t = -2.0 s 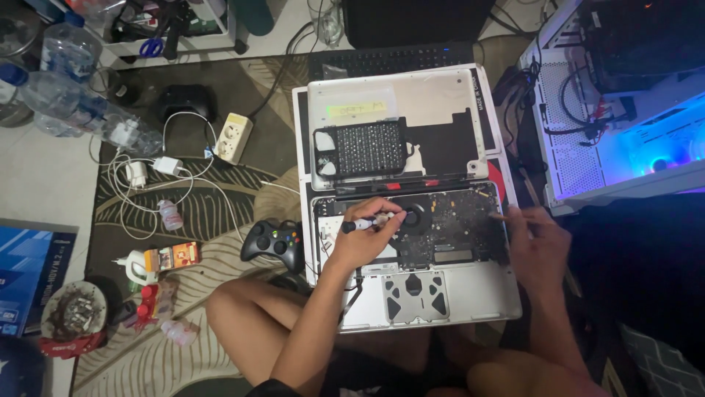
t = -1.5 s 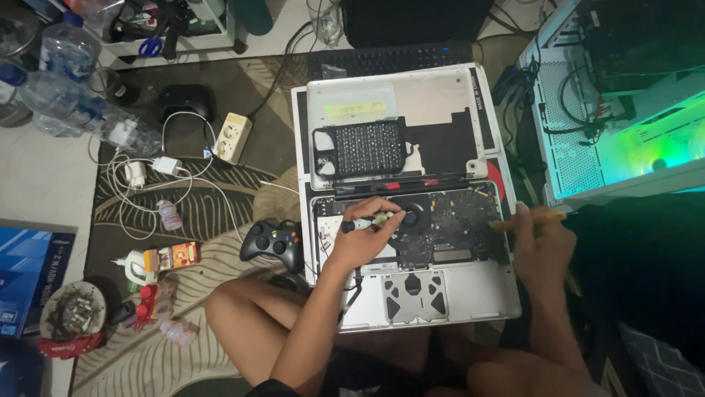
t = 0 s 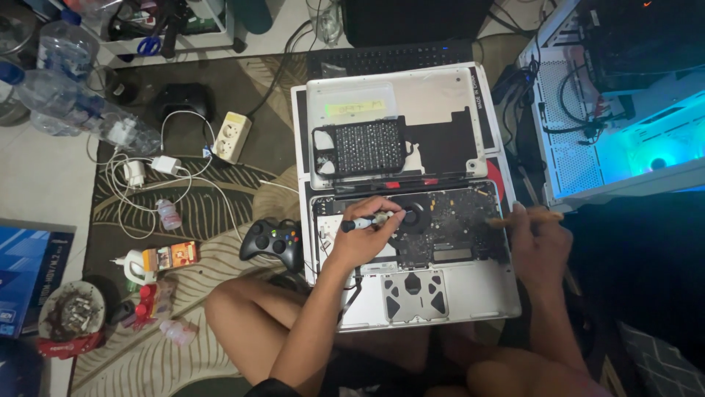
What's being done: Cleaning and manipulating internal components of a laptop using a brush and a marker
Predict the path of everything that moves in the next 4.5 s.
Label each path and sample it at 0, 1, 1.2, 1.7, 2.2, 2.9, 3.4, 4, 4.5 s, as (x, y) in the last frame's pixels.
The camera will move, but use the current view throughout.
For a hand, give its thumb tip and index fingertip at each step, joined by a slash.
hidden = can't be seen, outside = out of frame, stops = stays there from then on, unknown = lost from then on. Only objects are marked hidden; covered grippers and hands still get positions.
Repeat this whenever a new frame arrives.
right hand: (523, 205)/(511, 224) (516, 208)/(513, 221) (512, 207)/(509, 223) (525, 206)/(514, 222) (519, 205)/(510, 226) (515, 207)/(511, 222) (523, 206)/(513, 225) (536, 205)/(520, 213) (523, 206)/(515, 209)

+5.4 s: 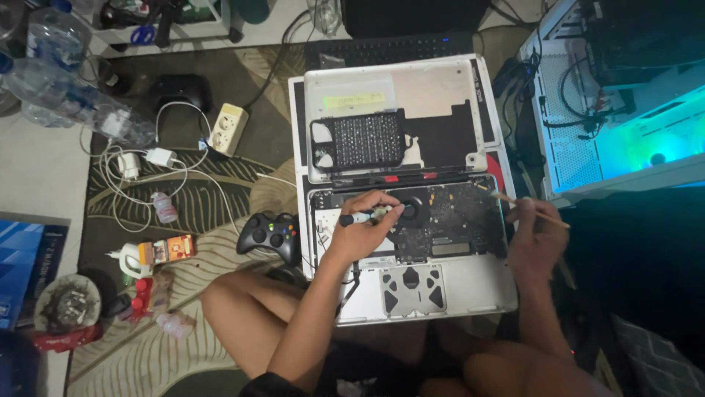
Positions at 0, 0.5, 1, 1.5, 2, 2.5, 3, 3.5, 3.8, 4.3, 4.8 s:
small orange-handled brush: (529, 210) (532, 209) (520, 203) (511, 201) (496, 210) (483, 207) (474, 219) (468, 228) (462, 229) (468, 234) (471, 238)
right hand: (528, 201)/(514, 209) (528, 199)/(521, 209) (511, 197)/(505, 209) (503, 194)/(502, 207) (494, 193)/(488, 206) (472, 196)/(471, 209) (461, 213)/(461, 228) (454, 225)/(455, 235) (452, 226)/(457, 242) (456, 229)/(462, 244) (458, 234)/(463, 248)

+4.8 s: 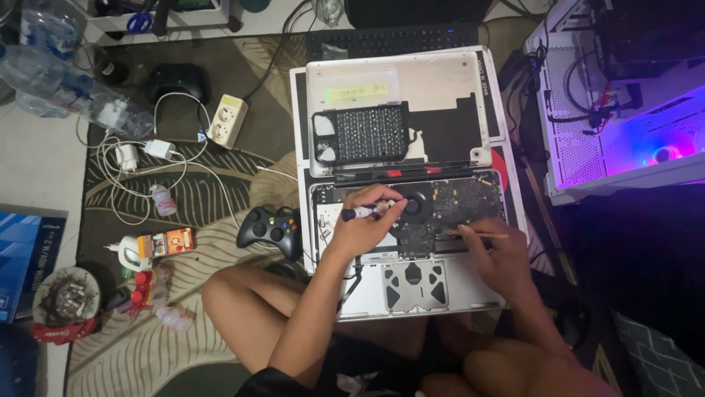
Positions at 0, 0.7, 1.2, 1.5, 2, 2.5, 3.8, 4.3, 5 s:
small orange-handled brush: (474, 233) (477, 232) (478, 233) (480, 233) (480, 231) (480, 232) (455, 235) (429, 235) (443, 240)
right hand: (461, 228)/(465, 242) (469, 226)/(469, 240) (468, 226)/(471, 241) (470, 225)/(472, 239) (473, 220)/(473, 235) (471, 223)/(471, 236) (442, 235)/(443, 247) (419, 243)/(415, 242) (432, 240)/(434, 253)

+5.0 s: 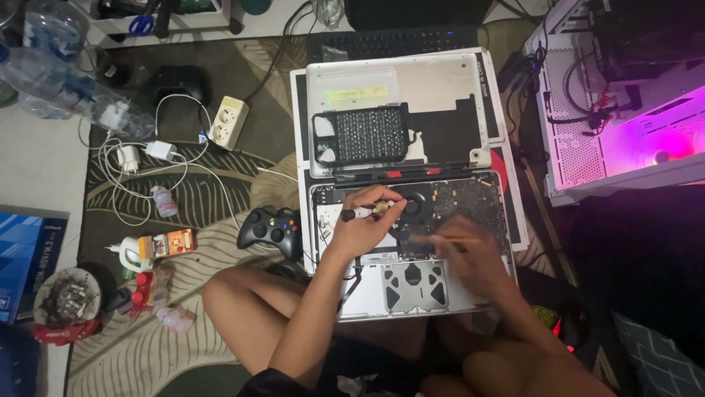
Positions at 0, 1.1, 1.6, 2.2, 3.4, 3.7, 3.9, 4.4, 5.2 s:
small orange-handled brush: (443, 239) (495, 227) (506, 229) (524, 235) (508, 217) (490, 219) (480, 220) (465, 207) (490, 210)
right hand: (431, 238)/(433, 252) (485, 221)/(481, 234) (498, 222)/(495, 236) (518, 224)/(513, 238) (499, 208)/(498, 218) (478, 211)/(477, 224) (466, 214)/(466, 225) (451, 201)/(454, 207) (476, 197)/(473, 214)

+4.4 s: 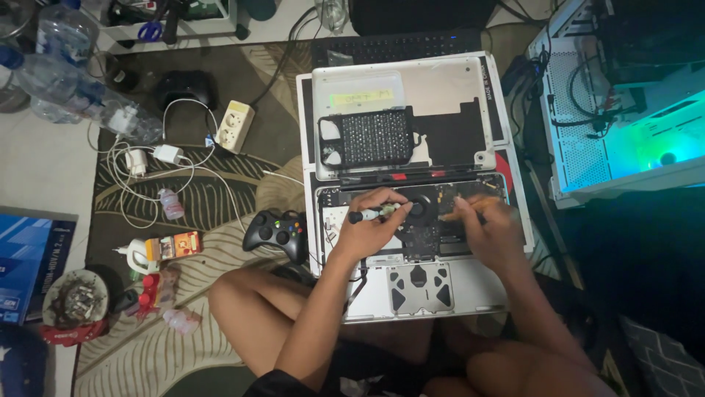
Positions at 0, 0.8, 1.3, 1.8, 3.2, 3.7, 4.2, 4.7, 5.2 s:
small orange-handled brush: (468, 208) (493, 211) (506, 213) (519, 204) (534, 194) (544, 203) (518, 205) (471, 203) (452, 212)
right hand: (455, 202)/(457, 208) (480, 198)/(476, 215) (500, 200)/(493, 214) (515, 192)/(508, 204) (518, 179)/(515, 196) (548, 192)/(523, 207) (517, 195)/(502, 202) (463, 202)/(457, 213) (446, 212)/(442, 219)

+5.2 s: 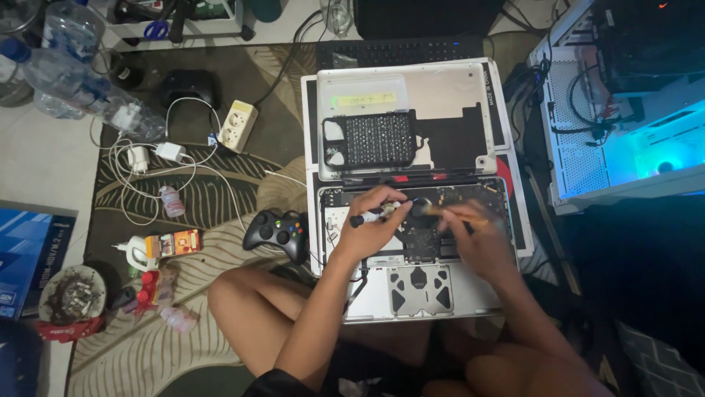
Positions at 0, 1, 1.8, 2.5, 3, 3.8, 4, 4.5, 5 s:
small orange-handled brush: (454, 216) (459, 208) (470, 190) (476, 268) (466, 264) (496, 217) (498, 218) (486, 213) (483, 210)
white marker with black cap: (373, 215) (401, 182) (389, 143) (355, 217) (340, 258) (392, 195) (395, 197) (388, 195) (388, 191)
left hand: (405, 207)/(407, 200) (427, 182)/(427, 179) (415, 145)/(417, 144) (383, 212)/(381, 212) (368, 243)/(369, 246) (428, 189)/(431, 192) (431, 187)/(432, 190) (426, 190)/(426, 190) (425, 186)/(424, 187)
right hand: (448, 216)/(443, 223) (452, 209)/(450, 209) (461, 196)/(459, 189) (469, 282)/(465, 269) (455, 272)/(448, 257) (483, 218)/(481, 218) (486, 220)/(483, 218) (477, 224)/(478, 208) (480, 232)/(480, 215)

